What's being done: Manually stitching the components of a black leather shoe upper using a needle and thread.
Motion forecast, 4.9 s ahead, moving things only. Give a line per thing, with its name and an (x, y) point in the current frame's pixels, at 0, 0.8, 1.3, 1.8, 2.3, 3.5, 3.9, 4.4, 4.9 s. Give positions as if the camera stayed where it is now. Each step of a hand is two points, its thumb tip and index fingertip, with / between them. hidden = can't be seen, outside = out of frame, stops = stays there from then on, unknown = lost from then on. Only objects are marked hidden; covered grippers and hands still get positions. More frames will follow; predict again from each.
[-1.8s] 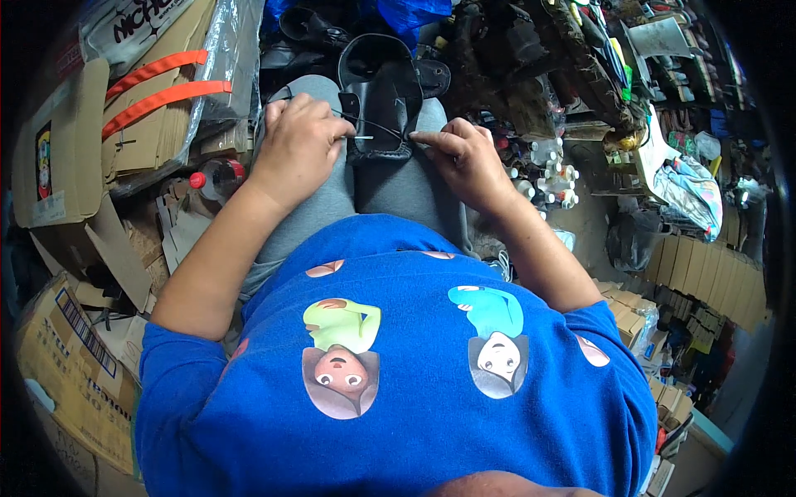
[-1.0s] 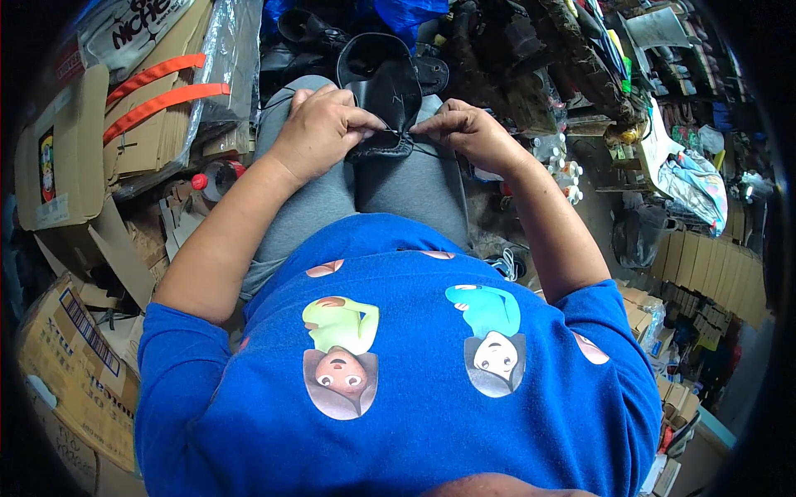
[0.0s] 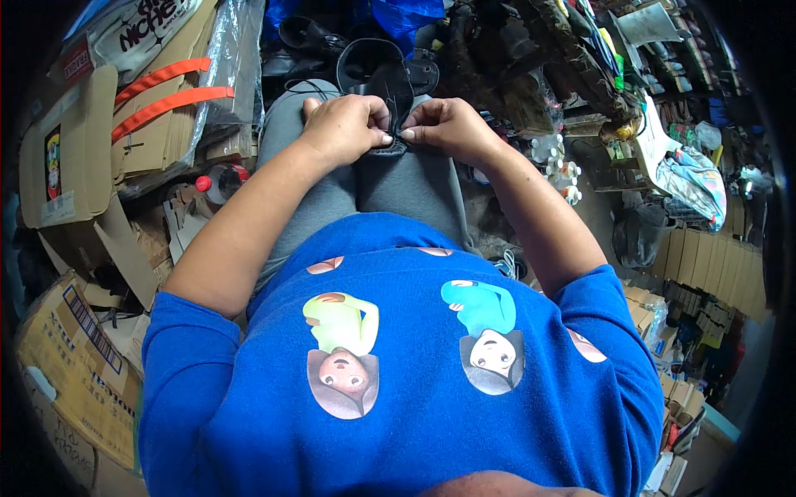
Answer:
black stitching thread: (417, 149) (423, 144) (421, 116) (401, 127) (423, 125) (414, 134) (406, 134) (312, 180) (427, 120)
left hand: (385, 142)/(379, 133) (376, 131)/(377, 126) (377, 130)/(377, 125) (350, 139)/(363, 134) (343, 101)/(352, 99) (391, 126)/(388, 116) (384, 128)/(393, 123) (373, 130)/(389, 122) (209, 88)/(210, 64)
right hand: (403, 134)/(403, 129) (442, 141)/(441, 133) (441, 103)/(449, 95) (428, 130)/(423, 129) (457, 50)/(436, 58) (423, 129)/(417, 123) (424, 135)/(415, 127) (418, 137)/(405, 133) (503, 112)/(484, 114)

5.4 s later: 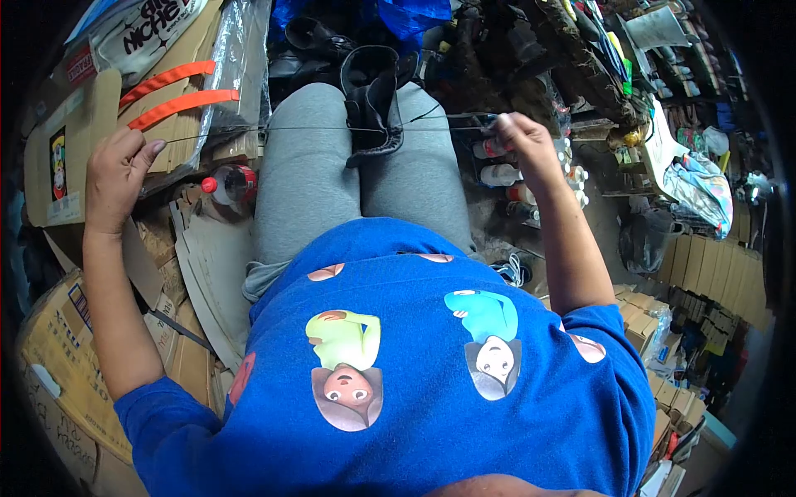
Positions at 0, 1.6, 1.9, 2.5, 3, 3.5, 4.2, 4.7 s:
black stitching thread: (348, 129) (377, 128) (283, 111) (434, 151) (424, 155) stops
silver sewing needle: hidden hidden hidden (459, 157) (417, 142) (419, 141) (413, 133) (410, 133)
left hand: (158, 144)/(131, 154) (345, 81)/(334, 66) (410, 126)/(417, 105) (407, 123)/(404, 104) (396, 130)/(408, 123) stops
right hand: (487, 126)/(485, 140) (401, 137)/(422, 135) (412, 158)/(434, 157) (464, 174)/(484, 188) (448, 160)/(431, 147) (448, 156)/(434, 144) (445, 141)/(425, 128) (425, 139)/(419, 130)

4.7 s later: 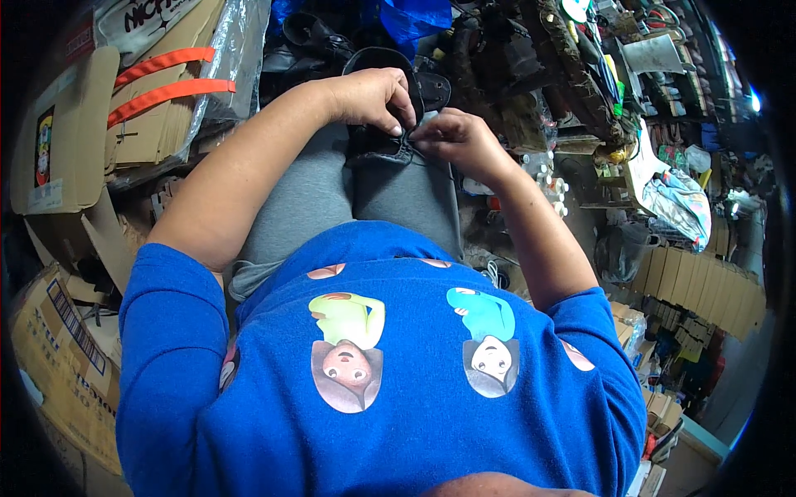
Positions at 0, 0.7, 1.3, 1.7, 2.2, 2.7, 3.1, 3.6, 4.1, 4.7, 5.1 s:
black stitching thread: (420, 159) (376, 131) (422, 157) stops
silver sewing needle: hidden (369, 147) (389, 139) stops
left hand: (391, 137)/(409, 126) (346, 146)/(358, 139) (361, 138)/(373, 132) (360, 140)/(372, 134) (367, 137)/(379, 134) stops
right hand: (421, 146)/(415, 136) (428, 161)/(409, 145) (433, 143)/(412, 137) (431, 146)/(411, 138) (427, 146)/(408, 138) (426, 148)/(410, 137) (424, 148)/(408, 137) (432, 152)/(411, 139) (434, 147)/(411, 136) (426, 150)/(411, 139) (424, 151)/(411, 136)

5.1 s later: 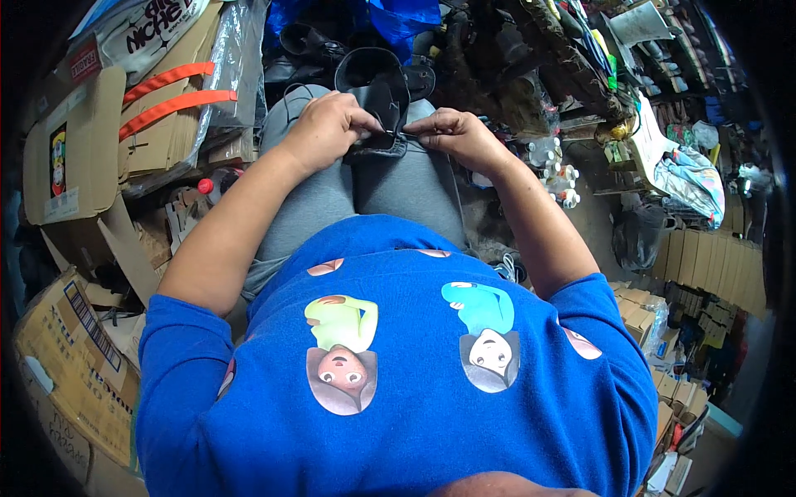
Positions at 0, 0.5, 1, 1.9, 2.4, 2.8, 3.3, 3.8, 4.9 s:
black stitching thread: (420, 148) (288, 118) (312, 101) (425, 127) (395, 129) (416, 114) (344, 128) (425, 140) (393, 140)
silver sewing needle: (388, 133) (378, 135) hidden hidden hidden (376, 118) hidden hidden hidden
left hand: (365, 133)/(374, 130) (363, 144)/(368, 132) (384, 142)/(380, 133) (378, 132)/(379, 129) (359, 134)/(365, 130) (351, 110)/(351, 110) (53, 166)/(57, 153) (389, 123)/(394, 101) (375, 139)/(394, 130)
right hand: (421, 142)/(407, 128) (418, 146)/(406, 132) (401, 138)/(401, 134) (450, 102)/(456, 95) (422, 132)/(417, 130) (475, 64)/(461, 64) (531, 168)/(531, 164) (417, 123)/(408, 115) (420, 138)/(406, 135)

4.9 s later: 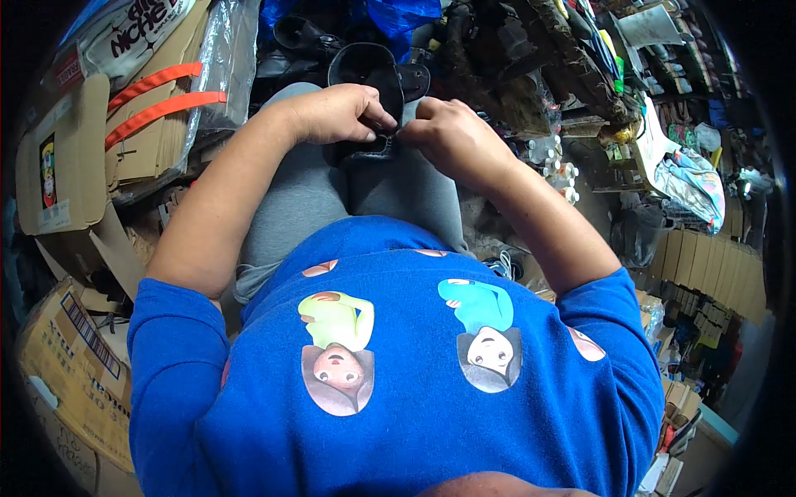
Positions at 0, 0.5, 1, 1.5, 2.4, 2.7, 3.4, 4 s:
black stitching thread: (391, 142) (389, 131) (388, 128) (354, 129) (289, 111) (275, 113) (414, 160) (421, 170)
left hand: (372, 140)/(392, 130) (371, 130)/(384, 117) (283, 175)/(283, 165) (267, 62)/(256, 103) (367, 168)/(361, 152) (377, 123)/(377, 101) (399, 129)/(402, 103) (390, 126)/(392, 104)
right hand: (420, 140)/(404, 137) (412, 129)/(396, 128) (547, 92)/(527, 97) (457, 161)/(474, 168) (391, 133)/(408, 125) (397, 131)/(422, 122) (427, 172)/(446, 181) (459, 169)/(465, 175)

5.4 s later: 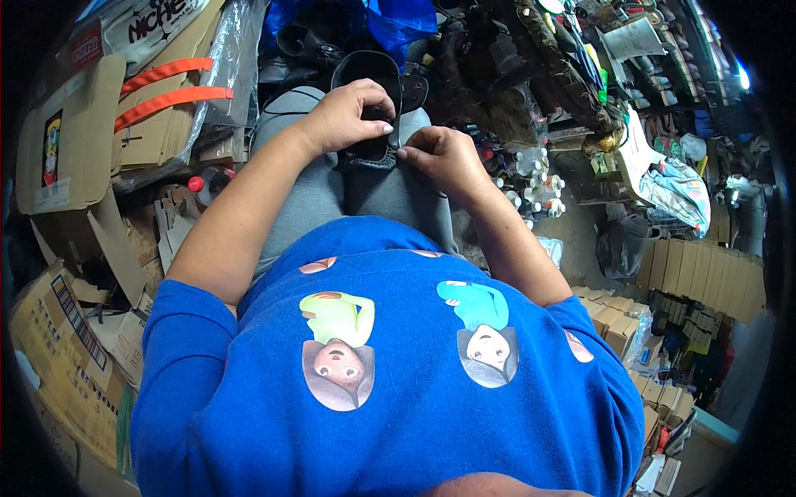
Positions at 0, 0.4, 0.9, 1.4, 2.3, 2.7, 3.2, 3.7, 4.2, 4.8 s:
black stitching thread: (397, 149) (403, 151) (399, 147) (406, 154) (410, 152) (410, 153) (414, 153) (357, 122) (371, 133) (410, 156)
silver sewing needle: hidden hidden hidden hidden hidden hidden hidden hidden (360, 145) (378, 139)
silver sewing needle: hidden hidden hidden hidden (406, 145) (402, 142) (399, 140) (393, 141) stops
left hand: (385, 130)/(390, 117) (382, 130)/(387, 117) (382, 130)/(387, 116) (384, 129)/(389, 123) (384, 128)/(399, 125) (383, 128)/(398, 125) (380, 134)/(397, 124) (291, 93)/(315, 77) (339, 148)/(349, 143) (347, 141)/(363, 134)
right hand: (401, 157)/(412, 153) (409, 152)/(422, 140) (417, 145)/(423, 141) (421, 149)/(424, 142) (428, 155)/(420, 146) (428, 155)/(416, 142) (421, 147)/(408, 138) (413, 152)/(401, 141) (417, 163)/(398, 144) (419, 144)/(400, 136)

